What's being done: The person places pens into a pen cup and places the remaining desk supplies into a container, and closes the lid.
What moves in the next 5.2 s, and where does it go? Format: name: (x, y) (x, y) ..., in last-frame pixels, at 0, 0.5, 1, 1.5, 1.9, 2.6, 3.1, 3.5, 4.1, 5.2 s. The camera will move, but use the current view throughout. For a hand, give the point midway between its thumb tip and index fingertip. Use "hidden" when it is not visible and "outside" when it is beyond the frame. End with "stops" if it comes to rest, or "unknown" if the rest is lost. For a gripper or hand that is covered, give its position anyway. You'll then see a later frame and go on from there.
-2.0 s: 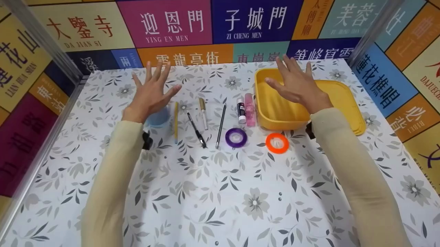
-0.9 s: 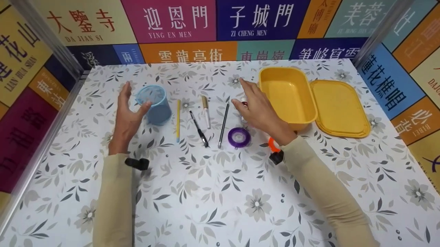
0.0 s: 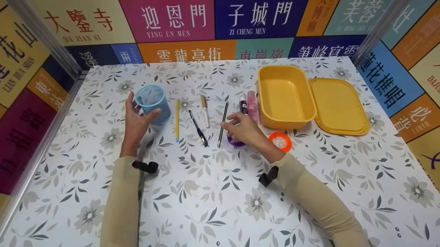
black striped pencil: (223, 123) (223, 123) (223, 124) (223, 123) (224, 124) (222, 121) (214, 108) (209, 103) (188, 89) (166, 68)
left hand: (151, 97) (153, 97) (154, 99) (156, 100) (156, 101) stops
right hand: (228, 119) (225, 126) (226, 123) (225, 124) (227, 123) (227, 119) (218, 105) (214, 97) (193, 78) (168, 66)

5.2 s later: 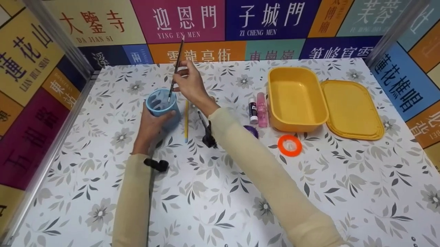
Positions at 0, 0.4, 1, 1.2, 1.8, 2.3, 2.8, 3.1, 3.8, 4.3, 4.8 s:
black striped pencil: (176, 69) (175, 74) (173, 83) (174, 82) (174, 92) (163, 92) stops
right hand: (179, 67) (178, 74) (176, 80) (176, 79) (177, 84) (183, 91) (193, 98) (201, 99) (216, 99) (220, 103) (219, 107)

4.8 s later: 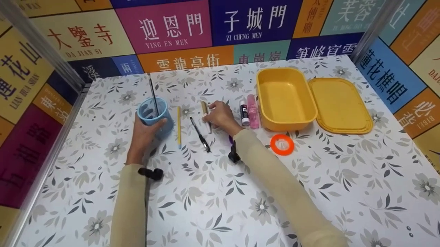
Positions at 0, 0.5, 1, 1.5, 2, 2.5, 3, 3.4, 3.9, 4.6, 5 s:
white pen with gold cap: (207, 117) (208, 118) (206, 114) (196, 110) (187, 104) (178, 96) (169, 91) (166, 93) (164, 97) (165, 103) (164, 105)
right hand: (211, 111) (213, 112) (210, 108) (199, 102) (190, 95) (184, 84) (174, 77) (172, 78) (169, 85) (169, 91) (169, 93)

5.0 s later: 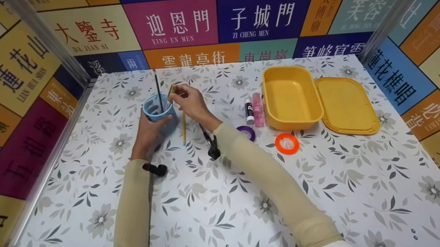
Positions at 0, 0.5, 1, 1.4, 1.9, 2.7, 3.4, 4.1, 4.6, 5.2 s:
black and clear pen: (204, 132) (204, 132) (204, 132) (204, 132) (204, 132) (204, 131) (206, 128) (202, 124) (200, 119) (196, 107)
right hand: (175, 90) (177, 91) (191, 104) (198, 107) (203, 114) (205, 126) (210, 121) (204, 115) (203, 112) (198, 101)

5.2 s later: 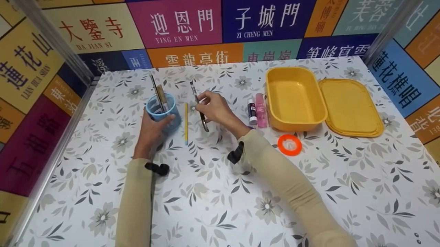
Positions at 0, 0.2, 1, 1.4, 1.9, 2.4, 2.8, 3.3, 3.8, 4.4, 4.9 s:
black and clear pen: (199, 107) (197, 102) (188, 85) (182, 78) (178, 80) (174, 84) (173, 90) (173, 93) (173, 95) (173, 96) (172, 101)
right hand: (201, 101) (199, 95) (191, 73) (185, 67) (184, 66) (181, 69) (177, 79) (176, 84) (177, 84) (179, 79) (175, 84)

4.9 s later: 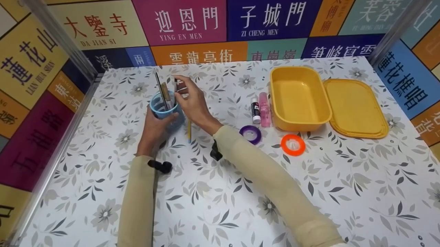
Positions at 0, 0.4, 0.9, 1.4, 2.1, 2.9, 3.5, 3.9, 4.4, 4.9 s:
yellow pencil: (190, 123) (190, 123) (190, 123) (190, 123) (189, 122) (190, 122) (195, 125) (199, 127) (198, 125) (196, 113)
right hand: (179, 82) (180, 85) (188, 87) (194, 99) (194, 104) (194, 106) (198, 109) (199, 111) (199, 103) (198, 89)

